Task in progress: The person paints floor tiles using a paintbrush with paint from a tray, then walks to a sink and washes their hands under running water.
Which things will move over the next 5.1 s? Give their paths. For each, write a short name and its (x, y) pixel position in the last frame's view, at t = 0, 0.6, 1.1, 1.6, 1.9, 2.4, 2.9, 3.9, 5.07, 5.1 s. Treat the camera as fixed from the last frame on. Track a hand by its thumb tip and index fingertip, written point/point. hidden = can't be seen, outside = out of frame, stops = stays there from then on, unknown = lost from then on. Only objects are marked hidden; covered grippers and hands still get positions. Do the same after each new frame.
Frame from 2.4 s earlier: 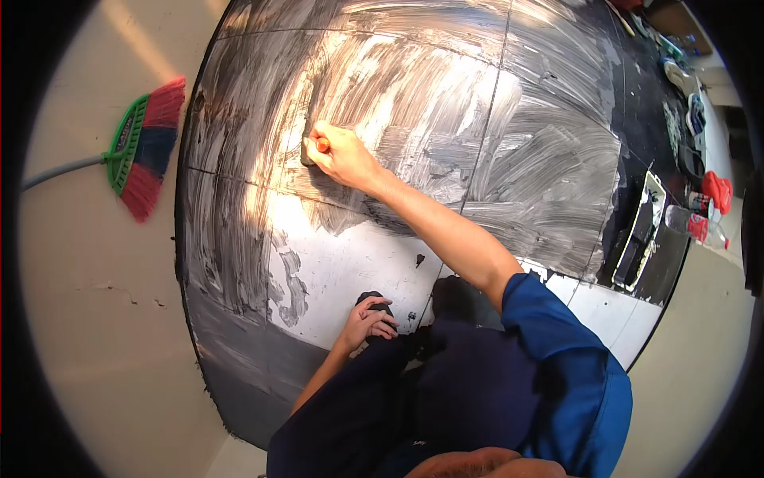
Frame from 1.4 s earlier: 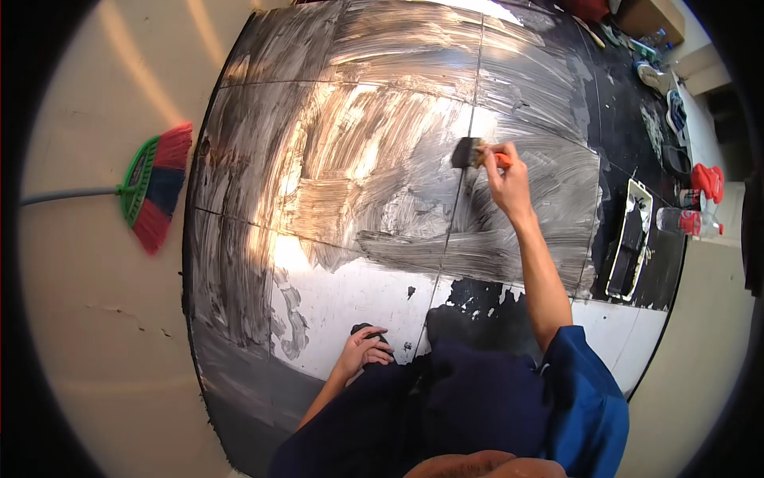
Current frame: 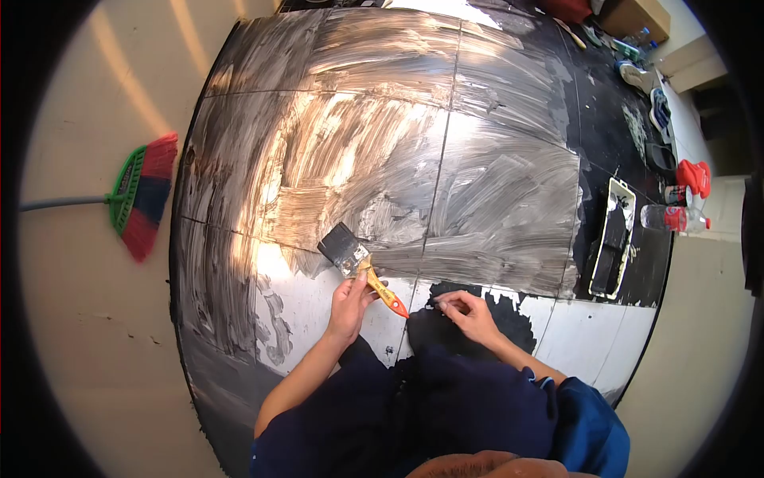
paintbrush with yellow and orange handle: (362, 266) (407, 298) (449, 248) (552, 291) (620, 298) (635, 258) (627, 261) (593, 302) (309, 348) (295, 354)
white rectangular paint tray: (614, 239) (614, 239) (614, 239) (614, 239) (614, 239) (614, 239) (613, 240) (586, 249) (599, 239) (599, 239)
left hand: (360, 274)/(374, 274) (406, 310)/(411, 302) (421, 346)/(426, 343) (433, 346)/(441, 341) (408, 276)/(416, 271) (577, 296)/(573, 279) (592, 291)/(587, 296) (554, 286)/(550, 285) (371, 379)/(363, 380) (371, 378)/(363, 379)
right hand: (443, 307)/(441, 300) (410, 320)/(405, 319) (460, 272)/(457, 263) (553, 325)/(551, 306) (624, 317)/(628, 313) (642, 263)/(642, 263) (633, 268)/(633, 259) (600, 298)/(597, 293) (303, 338)/(309, 333) (286, 346)/(292, 341)

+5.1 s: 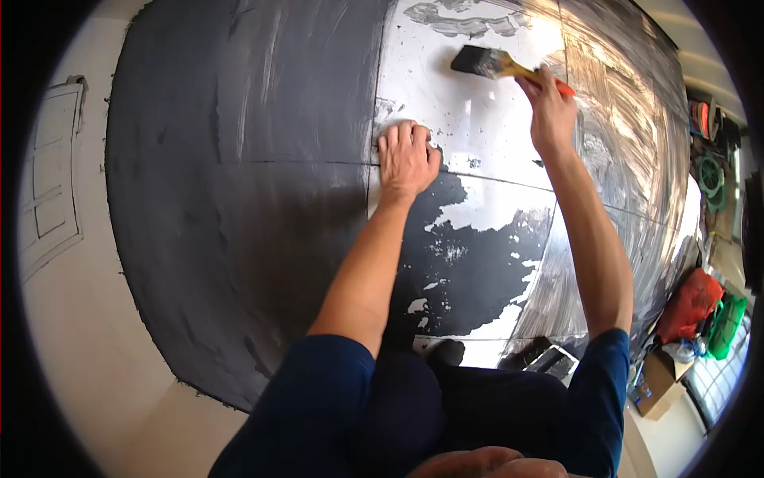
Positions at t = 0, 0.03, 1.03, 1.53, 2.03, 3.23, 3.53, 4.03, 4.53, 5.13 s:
paintbrush with yellow and orange handle: (507, 67) (494, 45) (490, 1) outside (449, 9) (573, 68) (384, 61) (525, 91) (578, 143) (496, 153)
left hand: (428, 146)/(424, 135) (428, 146)/(425, 134) (427, 146)/(425, 132) (428, 145)/(426, 131) (430, 146)/(425, 131) (430, 146)/(425, 132) (433, 147)/(421, 128) (429, 201)/(427, 175) (427, 203)/(426, 178) (428, 207)/(426, 182)
right hand: (546, 67)/(532, 72) (528, 40)/(515, 47) outside (410, 1)/(423, 1) (428, 27)/(437, 17) (570, 67)/(575, 63) (387, 71)/(391, 58) (500, 108)/(508, 90) (587, 144)/(584, 144) (527, 142)/(514, 144)

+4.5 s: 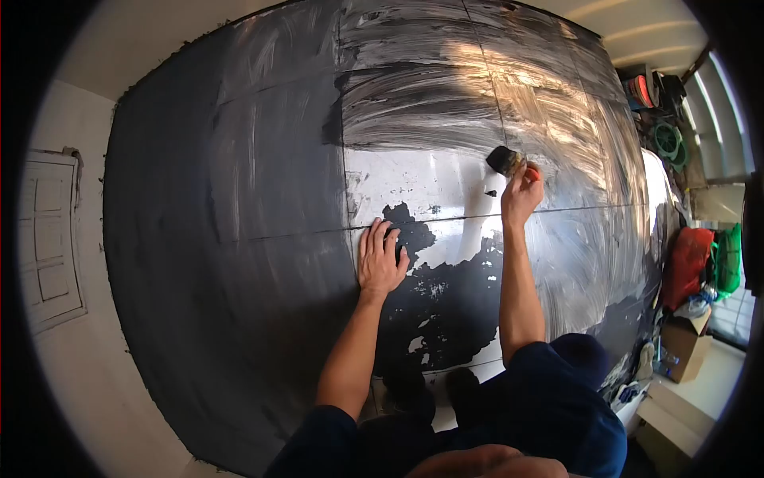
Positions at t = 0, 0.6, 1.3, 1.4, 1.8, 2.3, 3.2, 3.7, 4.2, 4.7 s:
paintbrush with yellow and orange handle: (514, 165) (449, 195) (390, 170) (449, 159) (382, 171) (523, 217) (398, 240) (495, 241) (515, 264) (412, 274)
left hand: (403, 250)/(397, 229) (404, 253)/(398, 233) (399, 251)/(391, 250) (400, 251)/(392, 251) (401, 251)/(391, 239) (404, 255)/(396, 254) (447, 332)/(439, 325) stops
right hand: (521, 163)/(520, 164) (472, 178)/(463, 184) (397, 156)/(397, 160) (465, 144)/(462, 147) (358, 191)/(360, 179) (520, 217)/(521, 215) (388, 266)/(387, 253) (476, 261)/(481, 249) (520, 263)/(517, 261) (414, 271)/(412, 273)

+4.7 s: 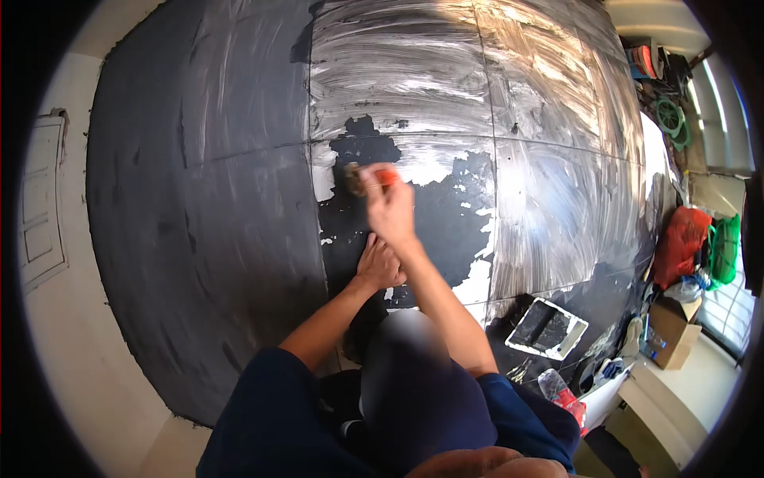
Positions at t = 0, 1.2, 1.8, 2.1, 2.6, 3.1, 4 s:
paintbrush with yellow and orange handle: (364, 178) (601, 309) (540, 344) (540, 349) (561, 352) (497, 198) (346, 249)
left hand: (412, 259)/(405, 251) (416, 273)/(407, 261) (471, 270)/(473, 226) (390, 333)/(392, 313) (401, 383)/(402, 375) (392, 374)/(393, 371) (393, 372)/(396, 369)
right hand: (365, 173)/(365, 177) (620, 305)/(614, 300) (546, 347)/(544, 345) (546, 351)/(544, 349) (579, 363)/(577, 356) (507, 195)/(515, 193) (344, 270)/(343, 260)

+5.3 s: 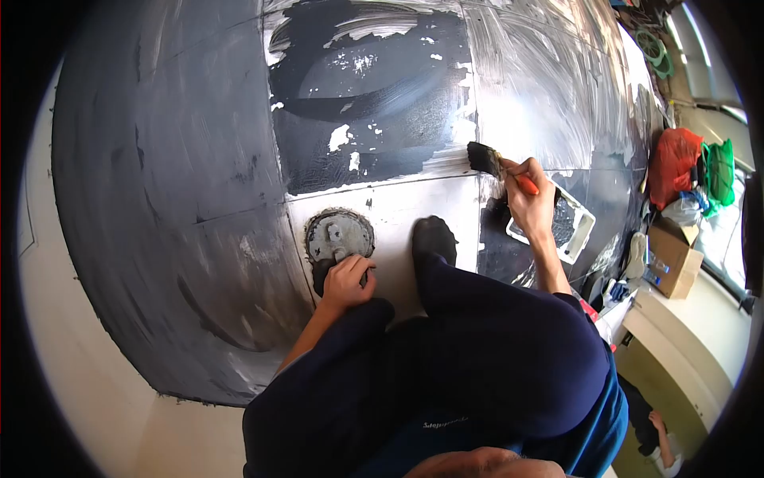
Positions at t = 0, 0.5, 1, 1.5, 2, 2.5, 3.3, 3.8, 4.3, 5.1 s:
paintbrush with yellow and orange handle: (501, 167) (280, 184) (281, 73) outside (368, 77) (335, 179) (399, 56) (469, 101) (458, 188) (394, 190)
right hand: (504, 171)/(507, 171) (293, 194)/(285, 186) (305, 85)/(285, 80) (285, 4)/(284, 1) (374, 72)/(379, 67) (353, 183)/(348, 177) (404, 52)/(410, 53) (483, 105)/(490, 106) (476, 215)/(477, 210) (394, 226)/(387, 215)

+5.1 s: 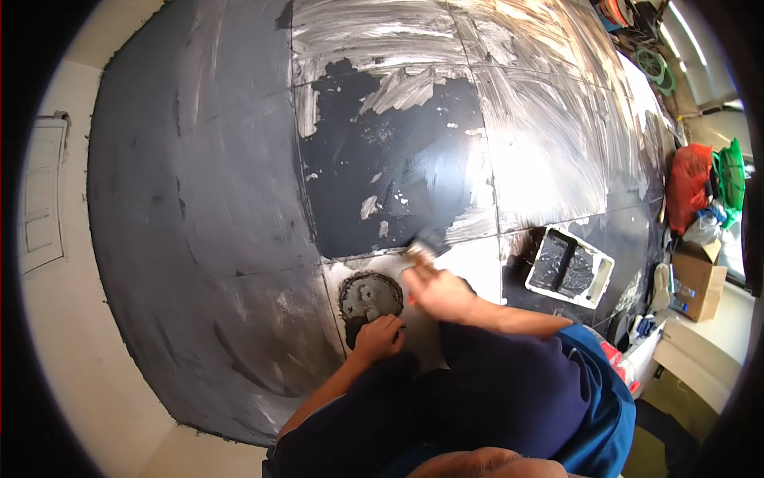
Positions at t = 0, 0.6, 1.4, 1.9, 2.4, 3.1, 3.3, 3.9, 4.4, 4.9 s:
paintbrush with yellow and orange handle: (419, 256) (517, 222) (548, 218) (592, 201) (570, 186) (437, 169) (374, 163) (231, 232) (242, 260) (249, 225)
white rectangular paint tray: (569, 268) (569, 268) (569, 268) hidden hidden (329, 229) (277, 230) (248, 234) stops
left hand: (400, 332)/(401, 325) (399, 332)/(399, 327) (400, 330)/(398, 324) (524, 275)/(523, 264) (536, 256)/(531, 246) (319, 265)/(318, 269) (280, 271)/(282, 277) (261, 276)/(266, 279) (254, 280)/(268, 269) (255, 328)/(267, 310)
right hand: (420, 288)/(413, 279) (519, 222)/(522, 218) (569, 227)/(568, 215) (591, 241)/(590, 231) (597, 225)/(593, 215) (475, 168)/(481, 143) (393, 154)/(395, 135) (223, 232)/(226, 219) (238, 260)/(235, 252) (238, 226)/(239, 212)

